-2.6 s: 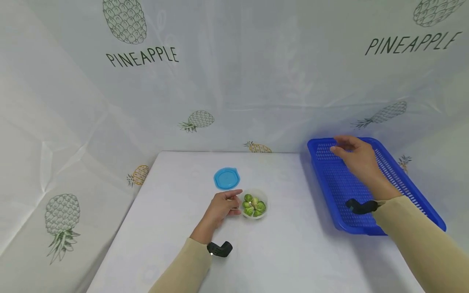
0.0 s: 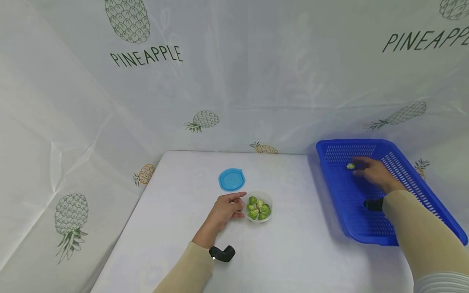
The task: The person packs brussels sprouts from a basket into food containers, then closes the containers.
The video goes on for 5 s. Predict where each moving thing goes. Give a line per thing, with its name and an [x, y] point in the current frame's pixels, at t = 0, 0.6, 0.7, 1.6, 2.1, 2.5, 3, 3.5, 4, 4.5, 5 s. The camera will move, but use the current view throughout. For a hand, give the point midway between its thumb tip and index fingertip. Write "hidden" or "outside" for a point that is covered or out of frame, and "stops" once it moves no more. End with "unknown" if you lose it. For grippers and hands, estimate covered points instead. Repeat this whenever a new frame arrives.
green brussels sprout: [350, 166] [351, 170] [351, 170] [350, 165] [348, 163] [347, 162] [343, 162] [336, 163] [331, 167] [322, 174] [312, 179]
right hand: [360, 167] [358, 170] [358, 169] [355, 164] [354, 162] [352, 162] [348, 161] [342, 163] [338, 167] [329, 174] [317, 179]

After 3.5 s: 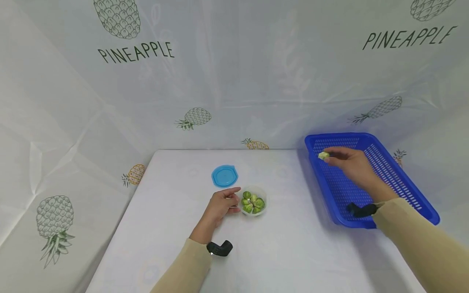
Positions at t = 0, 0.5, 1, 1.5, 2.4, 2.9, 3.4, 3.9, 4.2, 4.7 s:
green brussels sprout: [323, 155] [320, 159] [311, 166] [302, 171] [278, 183] [264, 189] [257, 192] [254, 194] [253, 195] [252, 198]
right hand: [329, 156] [325, 159] [317, 166] [306, 172] [282, 185] [268, 191] [260, 193] [256, 196] stops

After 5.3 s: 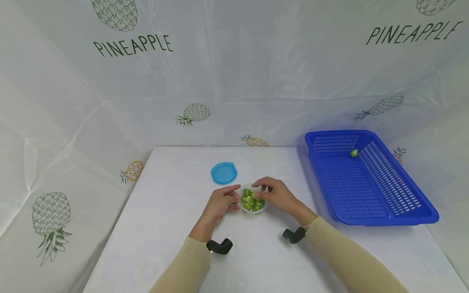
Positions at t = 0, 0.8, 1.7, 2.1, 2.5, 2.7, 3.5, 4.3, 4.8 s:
green brussels sprout: [354, 153] [354, 153] [354, 153] [354, 153] [354, 153] [354, 153] [354, 153] [349, 153] [341, 157]
right hand: [255, 193] [265, 178] [303, 145] [339, 125] [355, 126] [360, 130] [365, 144] [359, 150] [355, 154]

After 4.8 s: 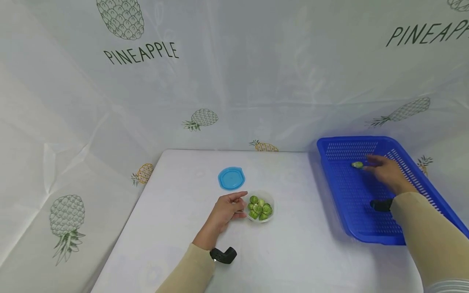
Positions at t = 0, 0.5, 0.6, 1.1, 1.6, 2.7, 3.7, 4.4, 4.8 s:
green brussels sprout: [358, 164] [358, 164] [358, 164] [357, 165] [350, 160] [346, 157] [340, 156] [337, 158] [336, 161]
right hand: [373, 161] [369, 163] [368, 163] [366, 165] [357, 161] [349, 157] [344, 156] [342, 158] [340, 161]

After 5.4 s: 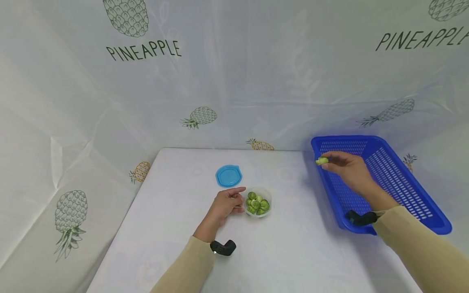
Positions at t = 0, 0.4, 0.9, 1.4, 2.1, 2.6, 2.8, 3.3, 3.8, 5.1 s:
green brussels sprout: [322, 161] [320, 162] [311, 168] [301, 173] [283, 182] [267, 191] [264, 192] [261, 195] stops
left hand: [246, 196] [246, 196] [246, 196] [246, 196] [246, 196] [246, 196] [246, 196] [246, 196] [246, 196] [222, 183]
right hand: [327, 161] [324, 163] [315, 168] [305, 173] [287, 184] [269, 193] [266, 194] [262, 196] [264, 193] [273, 172]

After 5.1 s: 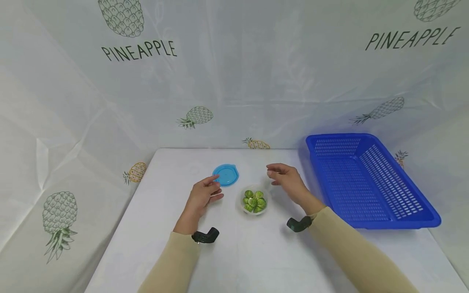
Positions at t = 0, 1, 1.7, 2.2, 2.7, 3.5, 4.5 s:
light blue container lid: [226, 175] [226, 175] [227, 174] [231, 168] [237, 165] [247, 173] [254, 195]
left hand: [219, 182] [204, 172] [211, 174] [219, 168] [225, 165] [235, 171] [242, 190]
right hand: [269, 170] [246, 160] [242, 166] [245, 162] [250, 157] [263, 167] [270, 192]

